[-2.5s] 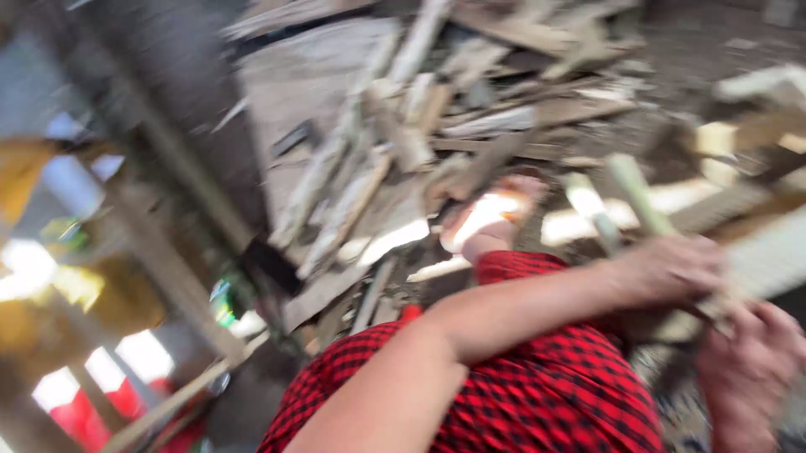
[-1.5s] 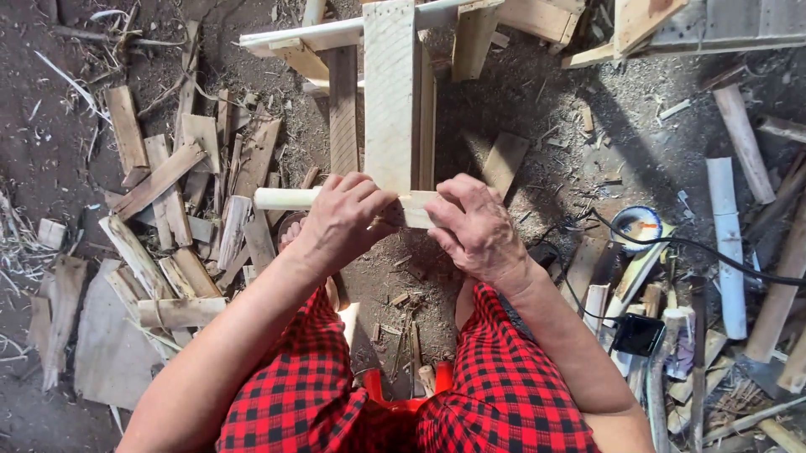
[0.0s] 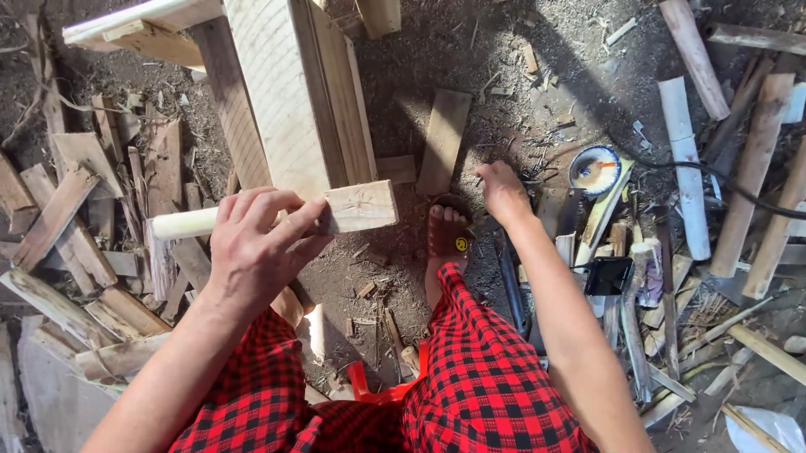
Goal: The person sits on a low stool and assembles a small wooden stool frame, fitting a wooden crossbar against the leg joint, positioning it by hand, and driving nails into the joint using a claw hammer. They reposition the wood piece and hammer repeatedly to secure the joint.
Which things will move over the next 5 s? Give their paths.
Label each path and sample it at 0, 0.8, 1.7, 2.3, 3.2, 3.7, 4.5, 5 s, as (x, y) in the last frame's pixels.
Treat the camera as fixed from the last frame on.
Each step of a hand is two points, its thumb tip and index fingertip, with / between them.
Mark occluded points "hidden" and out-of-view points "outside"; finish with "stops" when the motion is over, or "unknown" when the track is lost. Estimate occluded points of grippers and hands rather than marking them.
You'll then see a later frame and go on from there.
pale wooden crossbar with a flat end: (277, 215) (272, 221) (275, 218) (271, 222) (246, 225) (251, 228) (261, 232) (273, 230)
left hand: (320, 224)/(321, 202) (322, 229)/(314, 211) (323, 227)/(318, 205) (318, 228)/(318, 211) (323, 240)/(306, 215) (316, 234)/(310, 240) (318, 224)/(318, 209) (315, 220)/(316, 217)
right hand: (483, 184)/(479, 176) (488, 181)/(488, 181) (489, 183)/(488, 182) (420, 260)/(407, 263) (299, 240)/(304, 235) (313, 229)/(260, 208) (330, 236)/(312, 197) (345, 233)/(305, 197)

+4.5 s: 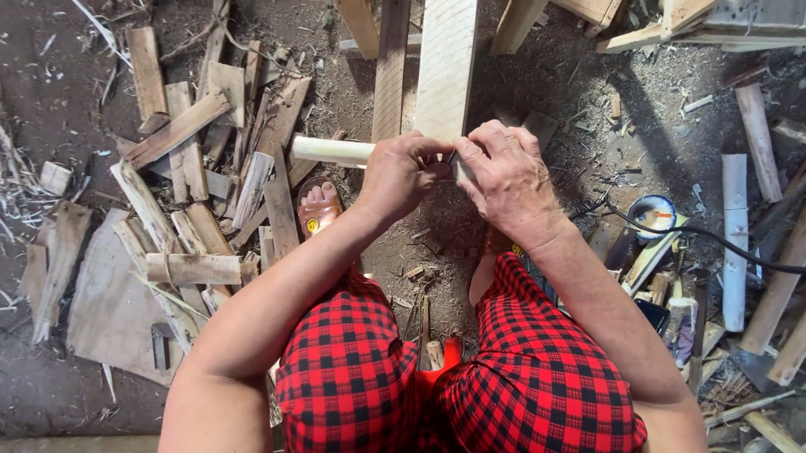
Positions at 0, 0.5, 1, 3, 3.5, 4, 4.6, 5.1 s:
black-handled claw hammer: (548, 295) (548, 295) (548, 295) (548, 295) (548, 295) (542, 287) (534, 207) (531, 194)
left hand: (448, 164)/(456, 150) (445, 161)/(447, 159) (445, 164)/(451, 153) (447, 159)/(445, 162) (448, 164)/(449, 168) (443, 165)/(441, 167) stops

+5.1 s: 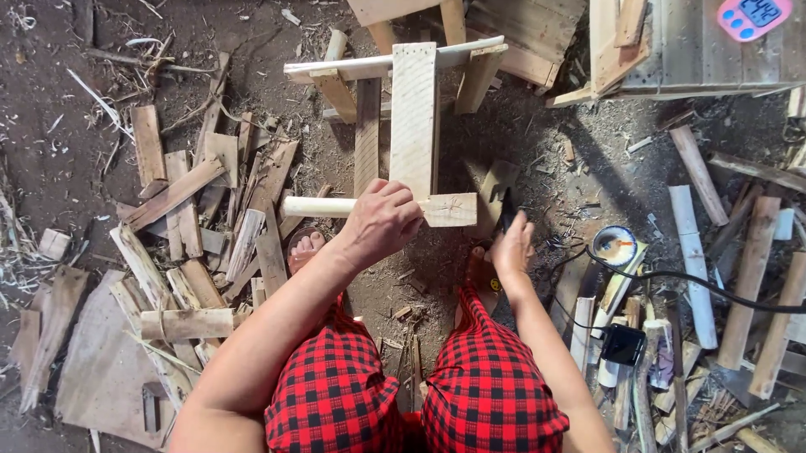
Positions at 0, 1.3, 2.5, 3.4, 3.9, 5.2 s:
black-handled claw hammer: (502, 233) (490, 254) (480, 251) (485, 248) (471, 248) (470, 248)
left hand: (417, 217)/(410, 220) (421, 220)/(416, 219) (422, 215)/(411, 219) (420, 235)/(419, 202) (421, 228)/(413, 201) (422, 226)/(410, 206)
right hand: (501, 237)/(518, 213) (512, 230)/(511, 219) (469, 285)/(475, 233) (482, 275)/(486, 222) (465, 274)/(467, 216) (469, 274)/(468, 212)

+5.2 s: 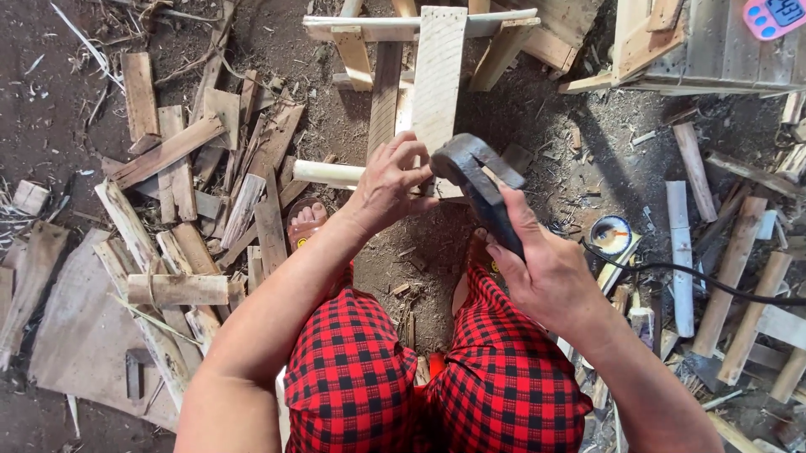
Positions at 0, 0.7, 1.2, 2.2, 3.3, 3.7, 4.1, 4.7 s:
black-handled claw hammer: (499, 221) (493, 216) (512, 227) (491, 212) (497, 230) (521, 224) (490, 229) (534, 218)
right hand: (496, 248)/(501, 184) (489, 244)/(502, 179) (504, 248)/(514, 191) (487, 243)/(492, 181) (489, 248)/(488, 187) (505, 236)/(517, 176) (481, 250)/(481, 183) (517, 228)/(525, 165)

